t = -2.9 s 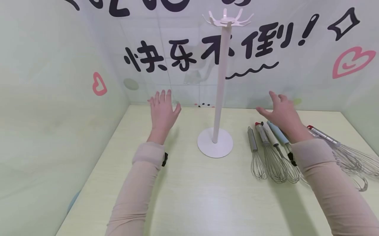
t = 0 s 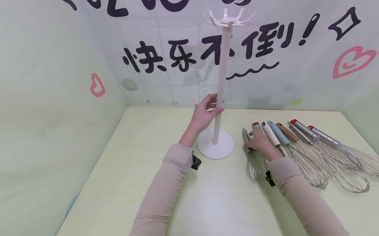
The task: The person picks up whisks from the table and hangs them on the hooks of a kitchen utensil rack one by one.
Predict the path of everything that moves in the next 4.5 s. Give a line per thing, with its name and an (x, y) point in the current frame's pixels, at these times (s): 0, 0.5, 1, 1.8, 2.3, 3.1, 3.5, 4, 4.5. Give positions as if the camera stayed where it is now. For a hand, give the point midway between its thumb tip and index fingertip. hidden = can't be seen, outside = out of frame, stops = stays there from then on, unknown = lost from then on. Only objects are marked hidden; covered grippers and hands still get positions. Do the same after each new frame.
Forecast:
small steel whisk: (248, 153) (249, 146) (250, 131) (258, 105) (262, 89) (259, 76) (256, 74) (253, 74) (247, 75)
right hand: (242, 139) (242, 132) (244, 116) (252, 95) (256, 78) (252, 67) (249, 64) (245, 63) (239, 64)

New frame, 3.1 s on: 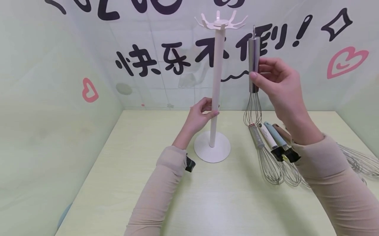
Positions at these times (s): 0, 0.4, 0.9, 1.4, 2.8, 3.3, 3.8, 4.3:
small steel whisk: (253, 79) (250, 76) (247, 76) (241, 78) (233, 75) (230, 74) stops
right hand: (246, 70) (243, 67) (239, 65) (233, 67) (226, 74) (228, 76) (239, 84) (249, 103)

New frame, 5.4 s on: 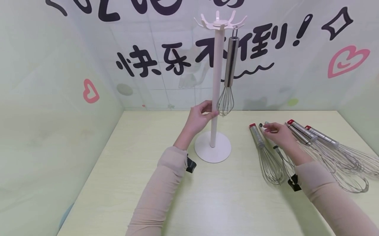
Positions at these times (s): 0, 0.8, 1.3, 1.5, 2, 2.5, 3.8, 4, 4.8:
red-capped steel whisk: (264, 153) (264, 153) (264, 153) (264, 153) (264, 153) (265, 149) (263, 140) (263, 138) (265, 123)
right hand: (257, 129) (255, 137) (253, 139) (253, 139) (254, 138) (256, 134) (252, 126) (253, 124) (254, 111)

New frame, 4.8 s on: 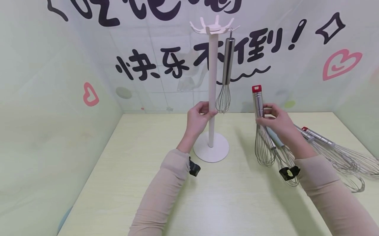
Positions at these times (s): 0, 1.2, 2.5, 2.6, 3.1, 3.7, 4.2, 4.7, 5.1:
red-capped steel whisk: (261, 125) (264, 106) (267, 93) (266, 94) (266, 88) (265, 76) (264, 73) (262, 72) (256, 77)
white utensil rack: (212, 91) (216, 91) (214, 97) (214, 98) (214, 99) (216, 93) stops
left hand: (209, 108) (212, 108) (210, 116) (209, 118) (209, 119) (212, 113) stops
right hand: (251, 113) (255, 95) (259, 82) (259, 83) (257, 77) (257, 64) (255, 60) (253, 60) (247, 65)

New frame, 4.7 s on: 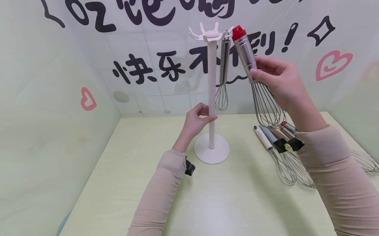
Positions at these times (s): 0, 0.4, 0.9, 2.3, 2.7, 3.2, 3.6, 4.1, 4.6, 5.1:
red-capped steel whisk: (254, 77) (249, 81) (238, 84) (227, 81) stops
right hand: (244, 65) (238, 70) (230, 75) (221, 78) (226, 79) (241, 91) (252, 104) (256, 120) (259, 129) (261, 135)

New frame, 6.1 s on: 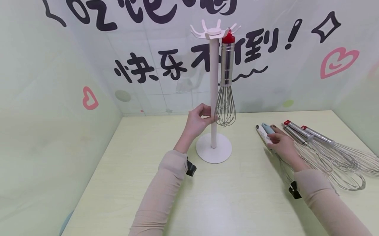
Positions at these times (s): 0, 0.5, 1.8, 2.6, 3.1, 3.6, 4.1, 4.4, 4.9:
white-handled whisk: (275, 153) (273, 153) (272, 148) (271, 140) (270, 130) (270, 122) (270, 112) (272, 106) (271, 97)
right hand: (262, 140) (259, 141) (259, 135) (258, 124) (258, 115) (259, 107) (261, 98) (263, 91) (263, 84)

